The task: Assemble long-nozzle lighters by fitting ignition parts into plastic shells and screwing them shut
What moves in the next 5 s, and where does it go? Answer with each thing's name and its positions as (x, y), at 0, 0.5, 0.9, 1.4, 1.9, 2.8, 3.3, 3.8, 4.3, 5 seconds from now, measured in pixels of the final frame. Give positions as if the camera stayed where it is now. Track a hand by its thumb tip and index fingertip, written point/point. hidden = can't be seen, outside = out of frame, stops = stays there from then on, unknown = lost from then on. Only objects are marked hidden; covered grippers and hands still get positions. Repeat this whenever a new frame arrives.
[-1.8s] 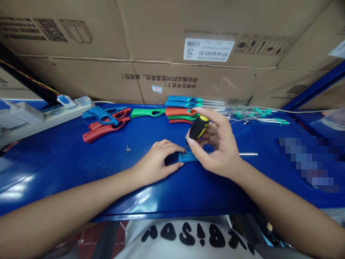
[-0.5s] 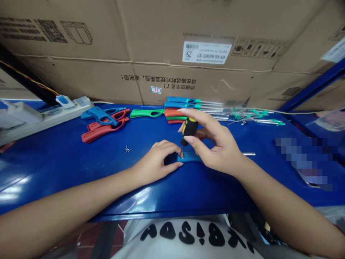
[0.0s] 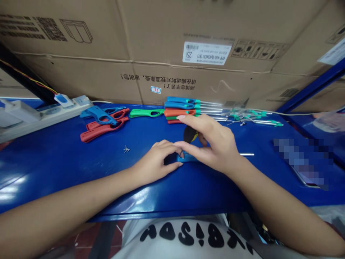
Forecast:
black and yellow screwdriver: (189, 135) (180, 132) (180, 133) (185, 132) (189, 132) (192, 132) (193, 134) (184, 134) (193, 131) (194, 133)
blue long-nozzle lighter: (191, 158) (188, 160) (192, 159) (191, 158) (196, 157) stops
right hand: (181, 144)/(174, 118) (182, 141)/(170, 117) (189, 132)/(167, 115) (179, 135)/(170, 121) (190, 123)/(176, 108) (190, 128)/(177, 114) (181, 137)/(176, 120) (190, 130)/(166, 117) (182, 133)/(178, 120) (183, 133)/(180, 119)

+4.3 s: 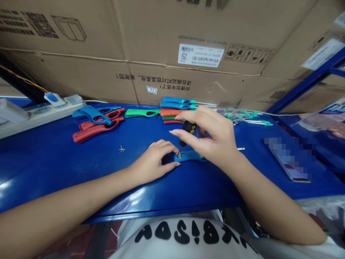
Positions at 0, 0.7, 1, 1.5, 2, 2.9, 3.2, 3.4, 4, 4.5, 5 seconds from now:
black and yellow screwdriver: (187, 130) (189, 132) (188, 134) (184, 130) (190, 133) (184, 135) (183, 133) (188, 137) (195, 132) (184, 134) (188, 134)
right hand: (177, 131)/(173, 120) (177, 132)/(175, 119) (178, 134)/(172, 121) (190, 125)/(171, 114) (180, 135)/(177, 122) (189, 134)/(173, 122) (187, 133)/(172, 113) (181, 142)/(175, 124) (185, 135)/(182, 124) (190, 131)/(173, 117) (179, 138)/(175, 126)

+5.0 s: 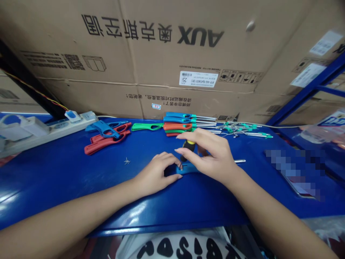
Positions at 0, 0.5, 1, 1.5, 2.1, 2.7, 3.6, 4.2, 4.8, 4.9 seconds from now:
black and yellow screwdriver: (188, 147) (184, 150) (188, 149) (194, 146) (187, 154) (188, 149) (197, 148) (266, 121) (243, 142) (242, 142)
blue long-nozzle lighter: (193, 168) (190, 168) (194, 168) (193, 168) (190, 169) (189, 169) (193, 168) (192, 144) (188, 140) (187, 139)
left hand: (181, 176)/(181, 170) (181, 176)/(182, 169) (181, 176)/(181, 170) (181, 176)/(182, 170) (182, 176)/(182, 169) (182, 175)/(182, 168) (183, 176)/(183, 170) (172, 147)/(171, 142) (167, 141)/(165, 137) (162, 138)/(162, 135)
right hand: (181, 151)/(177, 141) (186, 148)/(176, 136) (188, 145)/(177, 136) (183, 150)/(179, 136) (188, 155)/(174, 146) (180, 154)/(177, 140) (182, 148)/(183, 144) (255, 116)/(255, 116) (240, 146)/(238, 140) (240, 148)/(235, 140)

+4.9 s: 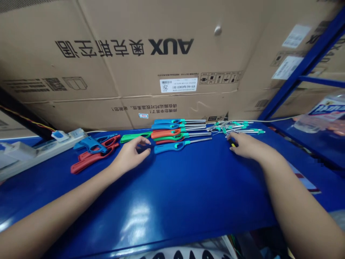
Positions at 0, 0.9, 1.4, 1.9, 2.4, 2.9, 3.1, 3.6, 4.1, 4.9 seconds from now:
green lighter shell half: (135, 135) (155, 156) (168, 171) (180, 152) (173, 188) (171, 181) (171, 180) (170, 175) (166, 174) (164, 175)
green lighter shell half: hidden hidden (169, 174) (164, 165) (167, 164) (167, 159) stops
metal nozzle with ignition wires: hidden hidden hidden hidden hidden hidden (258, 132) (241, 125) (224, 128) (181, 166)
right hand: (232, 148)/(226, 141) (214, 133)/(209, 131) (178, 180)/(179, 176) (189, 153)/(191, 159) (189, 155)/(202, 157) (240, 134)/(240, 132) (240, 134)/(239, 133) (239, 127)/(239, 125) (215, 128)/(216, 127) (184, 169)/(179, 166)

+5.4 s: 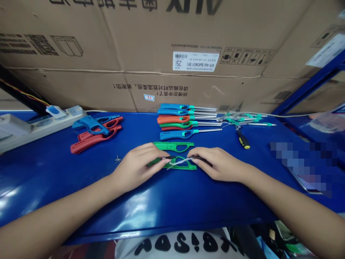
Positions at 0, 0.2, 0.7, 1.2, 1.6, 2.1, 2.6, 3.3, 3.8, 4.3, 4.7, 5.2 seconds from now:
metal nozzle with ignition wires: (191, 158) (190, 165) (190, 163) (190, 167) (191, 164) (194, 162) (192, 162) (187, 171) (185, 172) (185, 173) (186, 175) (192, 161)
left hand: (168, 162)/(171, 158) (170, 163)/(172, 162) (170, 165)/(173, 163) (169, 164)/(174, 161) (170, 164)/(175, 162) (169, 161)/(173, 159) (168, 159)/(174, 156) (177, 174)/(181, 168) (177, 176)/(181, 172) (178, 176)/(181, 174) (179, 177)/(181, 176) (177, 173)/(180, 157)
right hand: (194, 162)/(187, 159) (193, 168)/(187, 166) (193, 164)/(191, 163) (196, 169)/(193, 172) (198, 166)/(193, 170) (198, 165)/(198, 165) (193, 165)/(192, 166) (187, 175)/(183, 173) (187, 174)/(185, 180) (187, 176)/(180, 175) (184, 180)/(182, 178) (192, 163)/(198, 167)

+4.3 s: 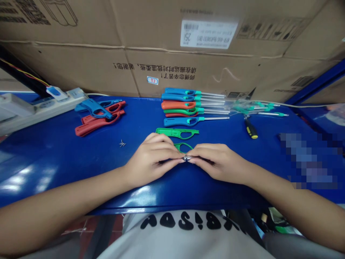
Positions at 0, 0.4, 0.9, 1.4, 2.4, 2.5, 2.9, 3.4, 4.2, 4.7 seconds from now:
metal nozzle with ignition wires: (189, 158) (190, 161) (197, 148) (199, 142) (199, 153) stops
left hand: (182, 160)/(186, 159) (183, 162)/(185, 161) (181, 158)/(185, 143) (175, 145)/(180, 141) (174, 147)/(179, 145) (174, 147)/(179, 145) (173, 146)/(177, 144) (175, 147)/(179, 146) stops
right hand: (192, 162)/(185, 160) (189, 165)/(186, 164) (197, 149)/(202, 154) (200, 144)/(206, 147) (202, 155)/(201, 155) (201, 155)/(201, 155) (199, 152)/(199, 155) (199, 153)/(199, 152) (191, 153)/(190, 152) (190, 152)/(190, 153)

